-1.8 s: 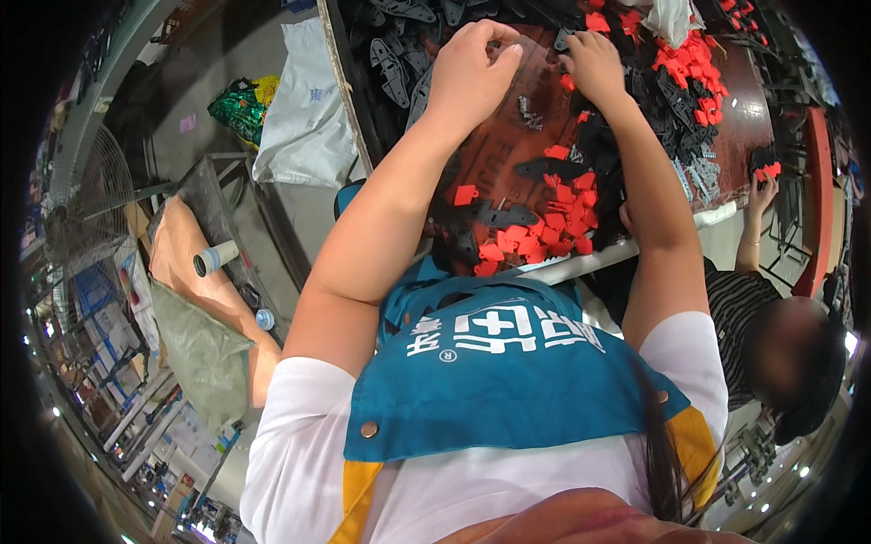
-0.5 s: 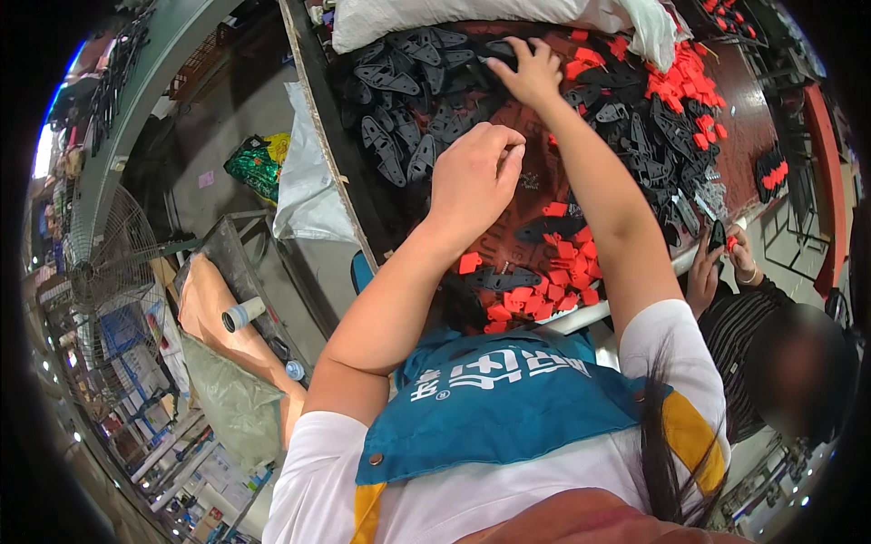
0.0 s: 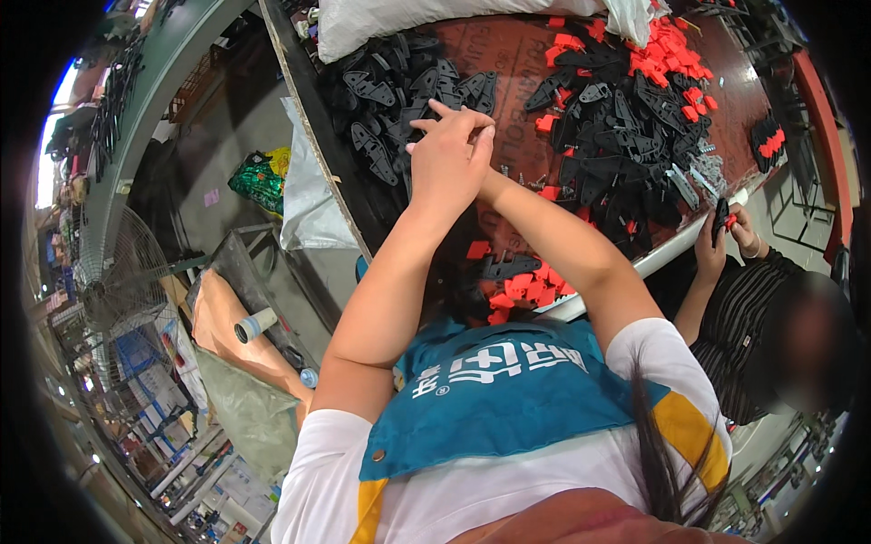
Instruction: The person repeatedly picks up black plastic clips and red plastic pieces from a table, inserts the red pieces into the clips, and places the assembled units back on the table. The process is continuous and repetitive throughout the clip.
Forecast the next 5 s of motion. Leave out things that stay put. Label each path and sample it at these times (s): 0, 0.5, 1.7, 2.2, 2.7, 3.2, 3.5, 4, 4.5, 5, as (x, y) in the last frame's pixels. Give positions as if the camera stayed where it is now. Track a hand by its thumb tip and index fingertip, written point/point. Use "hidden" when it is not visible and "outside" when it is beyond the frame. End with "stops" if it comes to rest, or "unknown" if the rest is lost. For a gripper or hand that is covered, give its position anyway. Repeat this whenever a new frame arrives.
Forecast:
small metal springs: hidden hidden hidden hidden hidden (529, 180) (534, 182) (556, 198) (561, 192) (545, 192)
left hand: (492, 130)/(486, 121) (496, 145)/(494, 137) (505, 164)/(506, 155) (504, 159)/(504, 150) (486, 137)/(480, 131) (489, 177)/(487, 160) (530, 189)/(526, 182) (545, 189)/(527, 213) (556, 202)/(564, 192) (517, 186)/(512, 158)
right hand: (421, 152)/(425, 119) outside (495, 24)/(499, 6) (504, 41)/(510, 32) (517, 126)/(515, 116) (535, 171)/(530, 169) (544, 175)/(540, 172) (565, 201)/(569, 197) (570, 191)/(559, 192) (562, 195)/(560, 198)

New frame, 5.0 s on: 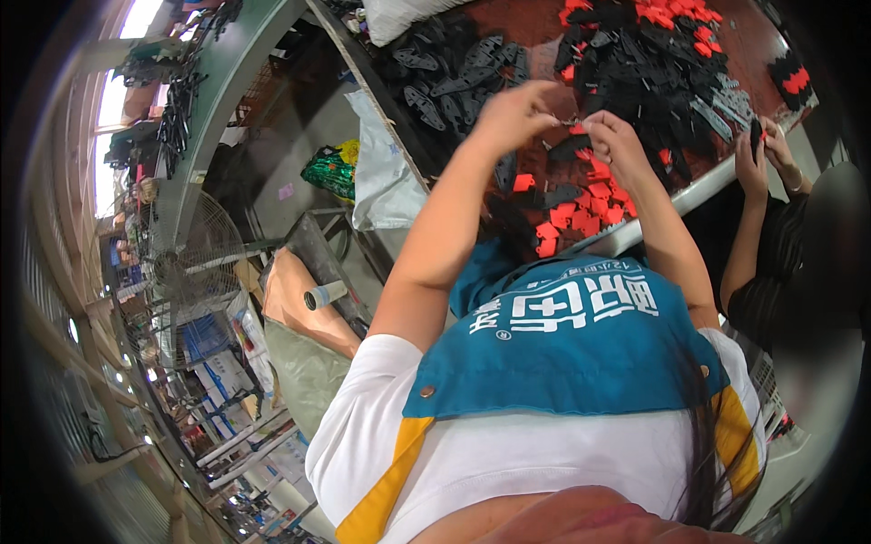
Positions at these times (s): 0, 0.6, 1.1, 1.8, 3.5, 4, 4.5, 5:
black plastic clip: hidden hidden (529, 110) (559, 101) (549, 120) (555, 113) hidden hidden
small metal springs: (572, 122) (571, 124) (566, 105) (572, 102) (559, 114) (565, 106) hidden hidden
left hand: (545, 119)/(538, 97) (502, 137)/(490, 137) (534, 87)/(544, 82) (562, 108)/(558, 77) (542, 108)/(537, 105) (549, 108)/(546, 100) (527, 164)/(514, 151) (519, 103)/(513, 84)
right hand: (587, 122)/(587, 126) (583, 127)/(582, 130) (574, 108)/(575, 109) (577, 102)/(574, 107) (566, 114)/(563, 112) (568, 104)/(569, 107) (584, 83)/(588, 74) (551, 117)/(559, 111)

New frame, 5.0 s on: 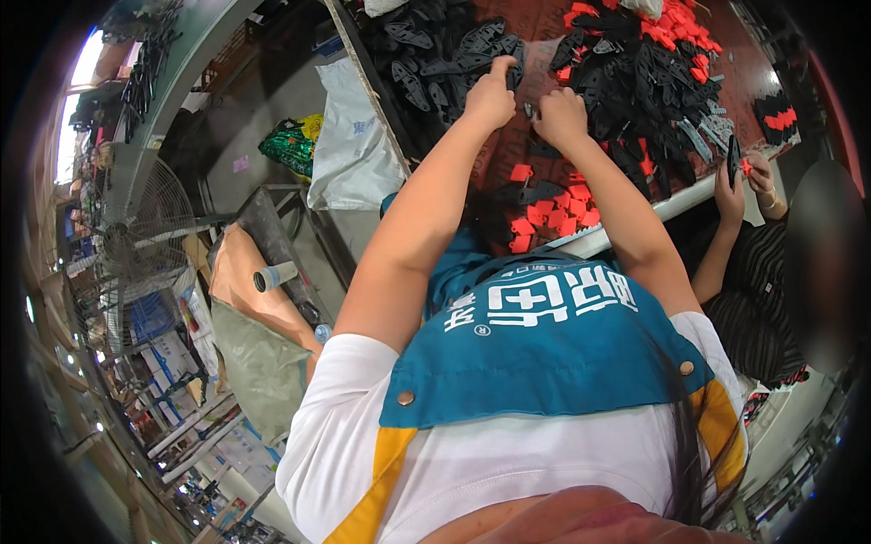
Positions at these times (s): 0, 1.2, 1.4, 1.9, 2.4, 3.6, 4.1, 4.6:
black plastic clip: (513, 73) (541, 96) (533, 114) (536, 122) (551, 97) hidden hidden hidden
black plastic clip: hidden hidden hidden hidden hidden (500, 74) (549, 68) (552, 86)
small metal springs: hidden (565, 96) (563, 90) (559, 90) (560, 104) (577, 96) (580, 86) (563, 89)
left hand: (511, 94)/(508, 75) (560, 99)/(552, 92) (557, 90)/(554, 93) (554, 90)/(560, 92) (547, 97)/(561, 88) (507, 75)/(497, 63) (534, 71)/(548, 77) (552, 98)/(546, 91)
right hand: (539, 114)/(548, 109) (572, 90)/(568, 103) (568, 92)/(566, 98) (567, 93)/(563, 92) (565, 105)/(565, 105) (597, 103)/(588, 90) (585, 85)/(583, 84) (572, 91)/(570, 88)

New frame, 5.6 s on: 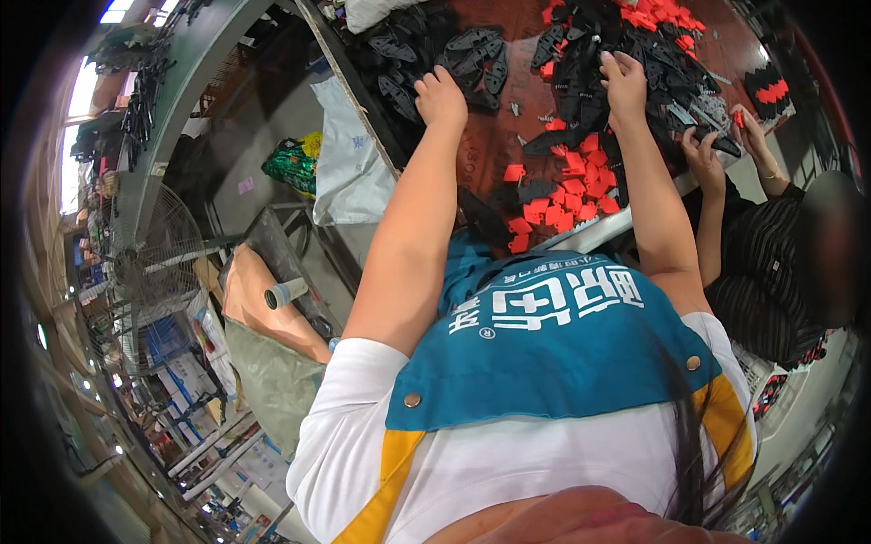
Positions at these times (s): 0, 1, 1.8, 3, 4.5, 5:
black plastic clip: hidden (507, 82) (509, 81) (507, 103) hidden hidden
small metal springs: (603, 56) (537, 85) (541, 81) (538, 97) (574, 85) (543, 95)
left hand: (459, 93)/(436, 67) (535, 86)/(534, 87) (537, 87)/(534, 87) (530, 91)/(532, 96) (503, 120)/(464, 107) (513, 90)/(515, 94)
right hand: (605, 53)/(612, 54) (546, 81)/(542, 83) (545, 77)/(542, 93) (543, 103)/(544, 101) (583, 86)/(580, 72) (548, 97)/(545, 94)

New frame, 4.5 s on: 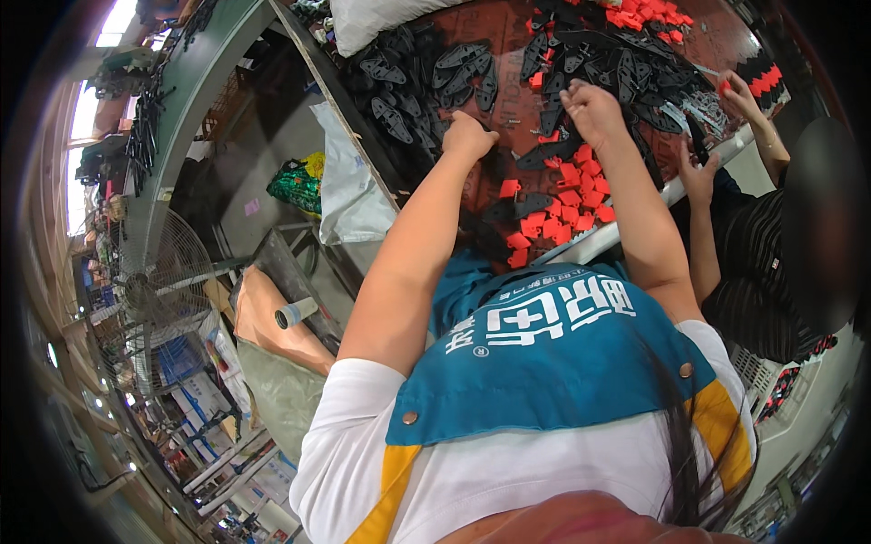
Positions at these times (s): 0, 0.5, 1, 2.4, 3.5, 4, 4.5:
black plastic clip: hidden hidden hidden hidden (471, 81) (455, 94) (487, 94)
small metal springs: (563, 94) (533, 107) (526, 113) hidden hidden hidden hidden
left hand: (497, 134)/(458, 124) (503, 105)/(506, 108) (505, 97)/(506, 101) (461, 103)/(455, 95) (485, 84)/(465, 83) (439, 83)/(457, 81) (485, 91)/(493, 88)
right hand: (573, 94)/(569, 80) (537, 109)/(535, 106) (530, 113)/(528, 111) (511, 27)/(506, 20) (560, 151)/(562, 152) (519, 139)/(513, 132) (519, 88)/(515, 90)

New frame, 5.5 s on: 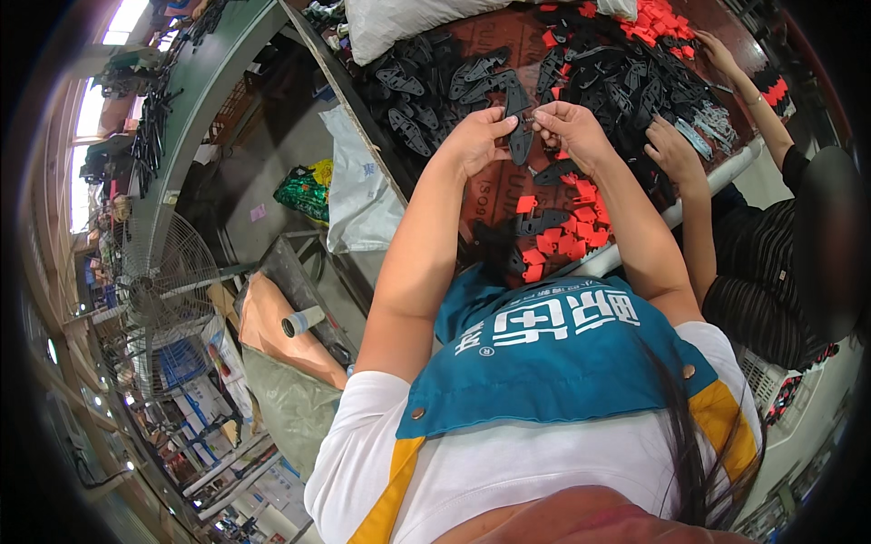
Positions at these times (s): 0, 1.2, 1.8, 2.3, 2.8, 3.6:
black plastic clip: hidden (477, 70) (535, 128) (551, 135) stops
small metal spring: hidden (580, 150) (572, 141) (566, 144) (563, 137) (559, 141)
left hand: (516, 117)/(526, 117) (483, 99)/(473, 83) (528, 130)/(518, 118) (548, 140)/(548, 131) stops
right hand: (538, 112)/(537, 117) (599, 167)/(595, 155) (579, 145)/(580, 140) (575, 142)/(577, 135) (574, 138)/(576, 134) (566, 142)/(567, 138)

